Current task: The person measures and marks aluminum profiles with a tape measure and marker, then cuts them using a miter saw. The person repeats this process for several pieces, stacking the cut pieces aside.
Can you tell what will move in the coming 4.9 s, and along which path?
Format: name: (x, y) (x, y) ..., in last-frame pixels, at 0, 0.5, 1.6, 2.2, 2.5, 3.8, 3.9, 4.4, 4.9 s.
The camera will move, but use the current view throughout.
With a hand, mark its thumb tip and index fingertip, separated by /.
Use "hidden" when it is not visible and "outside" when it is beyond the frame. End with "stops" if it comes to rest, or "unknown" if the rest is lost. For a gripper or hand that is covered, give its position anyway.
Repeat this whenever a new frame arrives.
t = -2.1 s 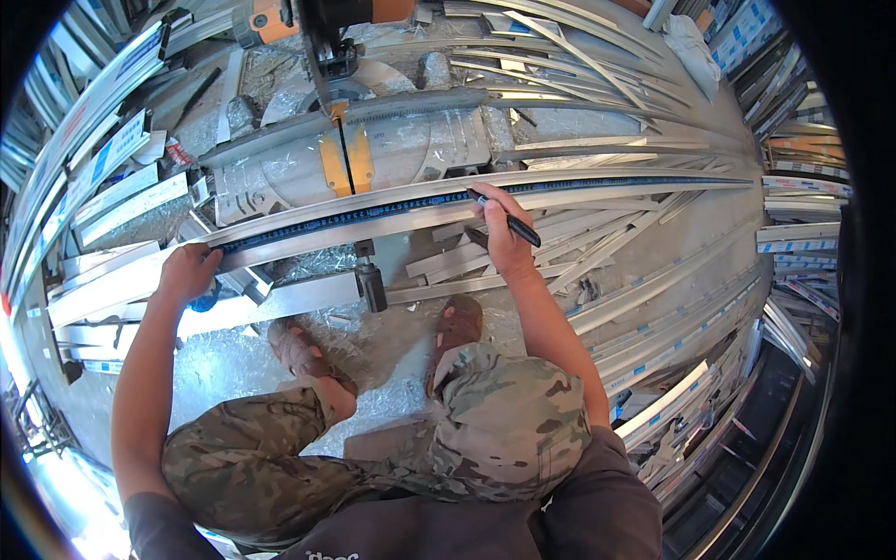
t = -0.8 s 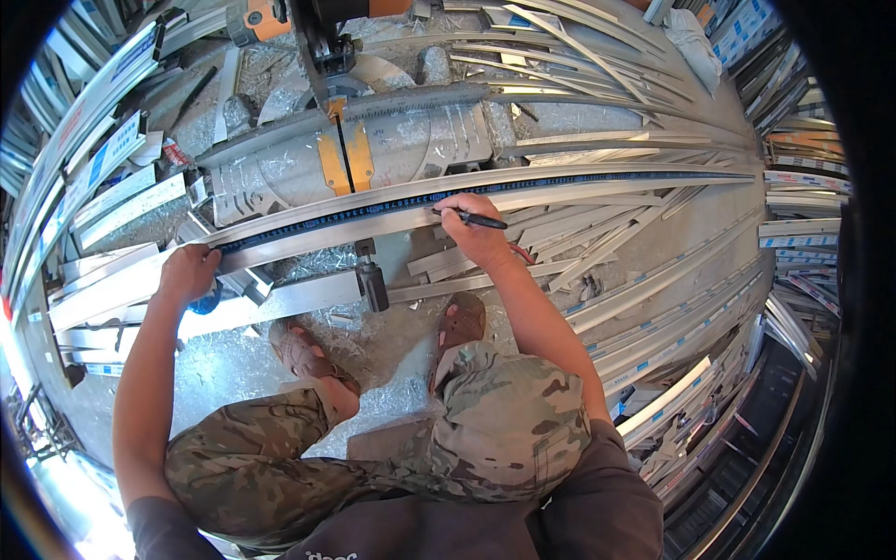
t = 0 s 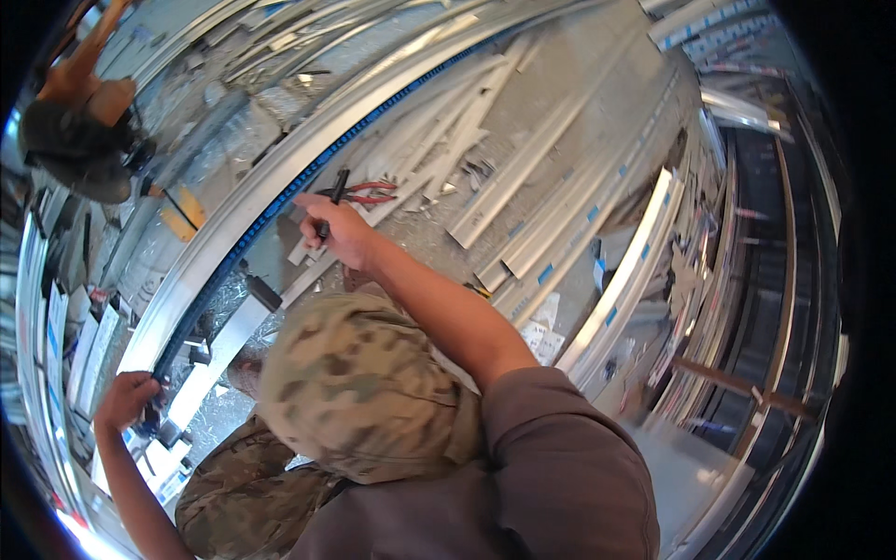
blue tape measure: (148, 414) (312, 258) (336, 232) (380, 232) (410, 250) stops
black marker: (336, 197) (353, 201) (365, 188) (387, 235) hidden hidden hidden hidden hidden
long aluminum profile: (273, 175) (273, 175) (273, 175) (273, 175) (290, 164) (237, 152) (234, 154) stops
left hand: (156, 382)/(164, 389) (227, 380)/(228, 383) (276, 302)/(270, 318) (320, 218)/(305, 207) (191, 309)/(167, 278) (149, 321)/(116, 299) (146, 324)/(114, 302) (155, 305)/(117, 290) (149, 312)/(118, 292)
right hand: (315, 200)/(303, 208) (334, 212)/(327, 226) (349, 201)/(344, 218) (371, 245)/(380, 239) (410, 254)/(430, 238) (311, 86)/(313, 100) (302, 95)/(307, 108) (296, 104)/(303, 121) (259, 17)/(273, 25)

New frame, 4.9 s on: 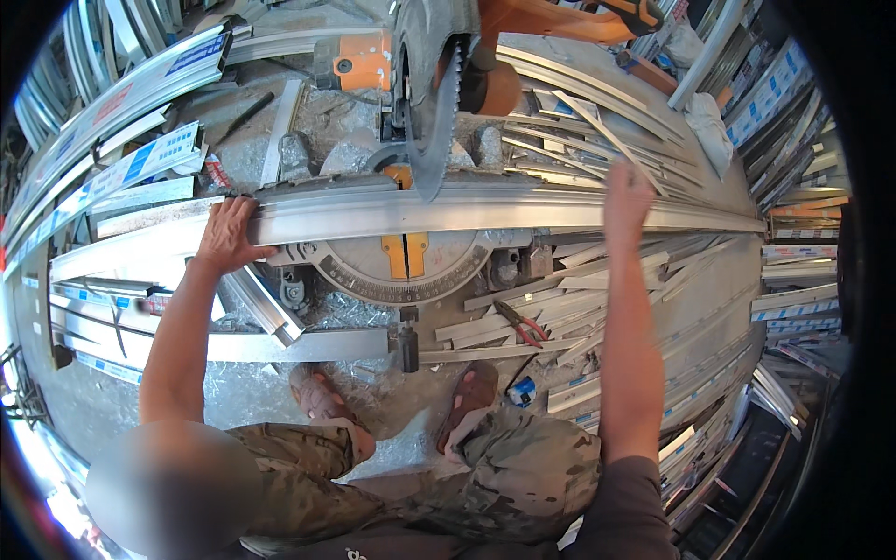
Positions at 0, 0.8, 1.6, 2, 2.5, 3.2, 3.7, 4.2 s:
long aluminum profile: (459, 211) (368, 223) (368, 241) (362, 242) (380, 250) (646, 265) (662, 256) (662, 251)
orange and black miter saw head: (440, 67) (425, 134) (412, 163) (414, 164) (419, 162) (417, 166) (431, 146) (434, 146)
left hand: (270, 253)/(252, 202) (264, 240)/(249, 191) (261, 233)/(246, 183) (259, 233)/(244, 182) (261, 232)/(249, 183) (259, 234)/(247, 185) (270, 237)/(249, 188) (278, 242)/(253, 190)
right hand: (615, 159)/(611, 172) (504, 214)/(532, 216) (493, 251)/(516, 243) (518, 260)/(517, 228) (497, 250)/(526, 242) (473, 276)/(515, 265) (472, 285)/(512, 276) (472, 292)/(510, 278)

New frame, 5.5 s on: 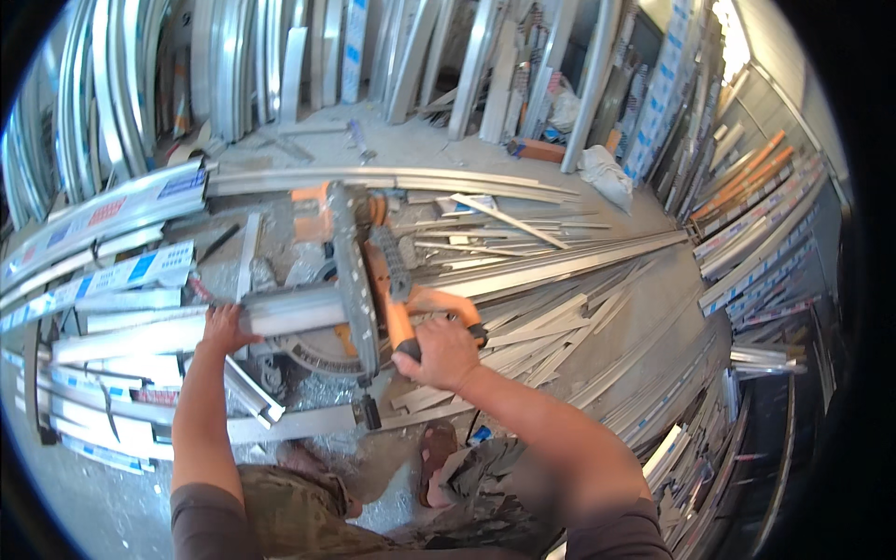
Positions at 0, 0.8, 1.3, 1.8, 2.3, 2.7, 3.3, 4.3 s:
long aluminum profile: (511, 277) (694, 447) (694, 447) (694, 447) (694, 447) (694, 447) (694, 447) (509, 284)
shorter aluminum profile with blue-labeled film: (182, 329) (162, 405) (153, 482) (708, 403) (640, 504) (625, 541) (617, 516) (646, 480)
orange and black miter saw head: (364, 259) (366, 195) stops
left hand: (262, 342)/(238, 304) (256, 392)/(247, 344) (284, 441)/(251, 377) outside (391, 425)/(389, 418) (383, 435)/(373, 426) (356, 456)/(346, 443) (421, 465)/(422, 449)
right hand: (397, 354)/(425, 342) (310, 371)/(297, 334) (397, 435)/(339, 400) (628, 509)/(668, 477) (562, 554)/outside outside (551, 545)/(547, 545) (479, 293)/(481, 303)

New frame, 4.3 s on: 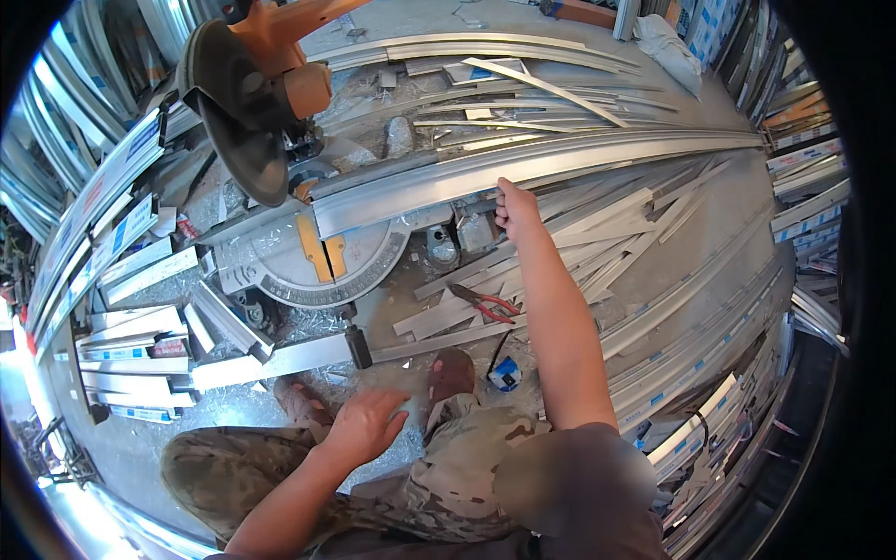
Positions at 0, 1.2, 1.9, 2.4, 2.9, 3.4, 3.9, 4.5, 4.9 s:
long aluminum profile: (511, 168) (524, 249) (524, 249) (524, 249) (524, 249) (544, 247) (550, 253) (583, 309) (613, 289)
long aluminum profile: (679, 287) (654, 309) (616, 311) (587, 318) (573, 280) (562, 266) (569, 282) (600, 335) (620, 309)
left hand: (402, 418)/(404, 398) (380, 397)/(381, 380) (424, 379)/(417, 336) (328, 428)/(320, 389) (337, 390)/(326, 353) (333, 364)/(322, 327) (302, 390)/(288, 345) (315, 394)/(310, 346) (380, 370)/(372, 308)
right hand: (497, 177)/(501, 192) (549, 370)/(550, 378) (431, 367)/(422, 365) (574, 314)/(551, 304) (577, 278)/(553, 271) (543, 260)/(528, 268) (533, 270)/(507, 270) (560, 315)/(540, 307) (609, 293)/(594, 285)

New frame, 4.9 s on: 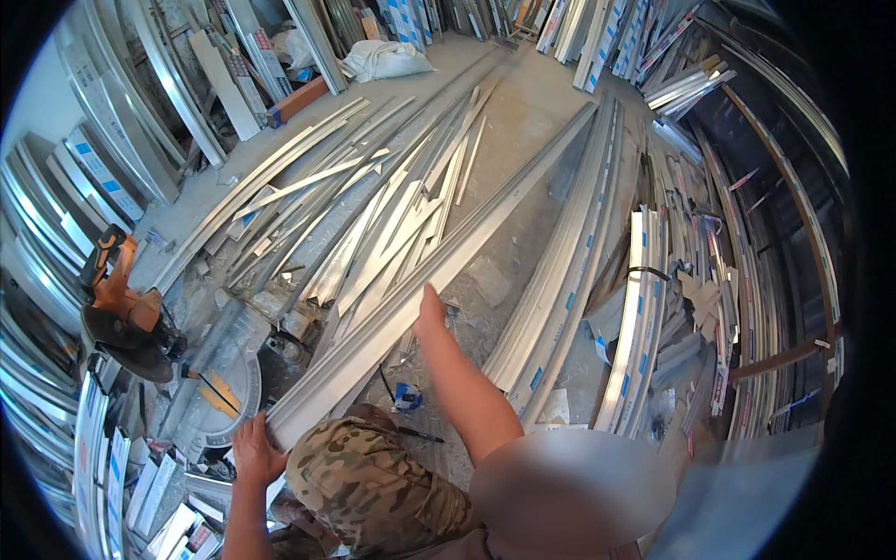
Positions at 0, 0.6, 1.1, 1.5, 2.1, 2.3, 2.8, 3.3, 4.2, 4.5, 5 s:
long aluminum profile: (423, 277) (403, 224) (420, 253) (419, 230) (450, 226) (459, 220) (465, 245) (525, 258) hidden hidden hidden
long aluminum profile: (433, 286) (413, 236) (431, 266) (431, 246) (460, 239) (468, 231) (481, 256) (537, 266) hidden hidden hidden
left hand: (296, 449)/(261, 413) (316, 347)/(289, 299) (333, 359)/(301, 342) (283, 364)/(253, 363) (322, 354)/(294, 355) (358, 329)/(327, 334) (420, 320)/(388, 312) (283, 445)/(280, 436) (339, 476)/(330, 467) (288, 489)/(276, 477) outside
right hand: (427, 281)/(419, 285) (398, 242)/(394, 246) (400, 280)/(387, 284) (400, 259)/(392, 256) (466, 223)/(455, 226) (482, 206)/(476, 208) (431, 304)/(418, 300) (493, 335)/(489, 339) (460, 376)/(465, 370) (387, 422)/(389, 414) (367, 450)/(370, 443)

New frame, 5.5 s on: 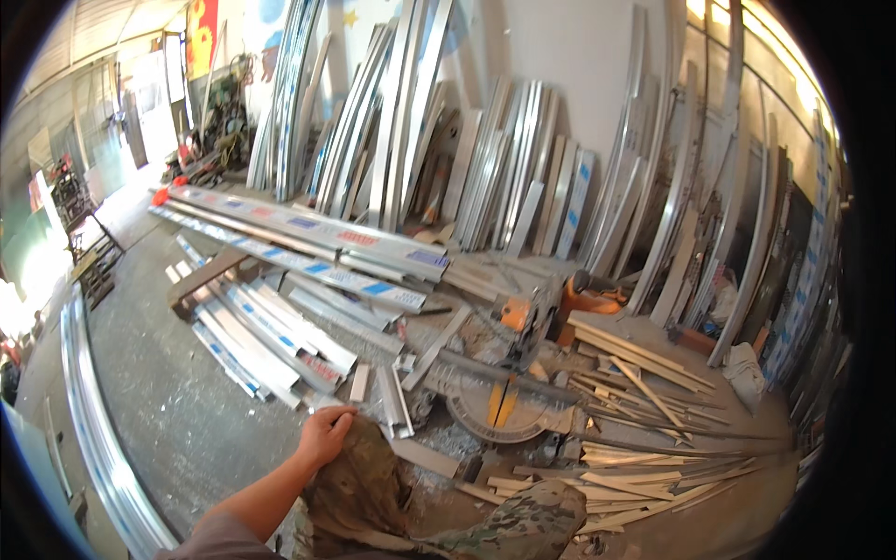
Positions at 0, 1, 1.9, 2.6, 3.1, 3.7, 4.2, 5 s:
black marker: hidden hidden (491, 558) (484, 558) (581, 468) (536, 427) (553, 415) (541, 417)
left hand: (349, 417)/(351, 413) (327, 405)/(336, 413) (305, 384)/(308, 382) (323, 378)/(325, 381) (519, 432)/(537, 412) (531, 430)/(508, 436) (522, 432)/(507, 433) (529, 428)/(518, 435)
right hand: (491, 486)/(489, 486) (520, 474)/(513, 475) outside outside (575, 481)/(580, 477) (529, 430)/(533, 430) (614, 389)/(584, 418) (594, 380)/(578, 393)

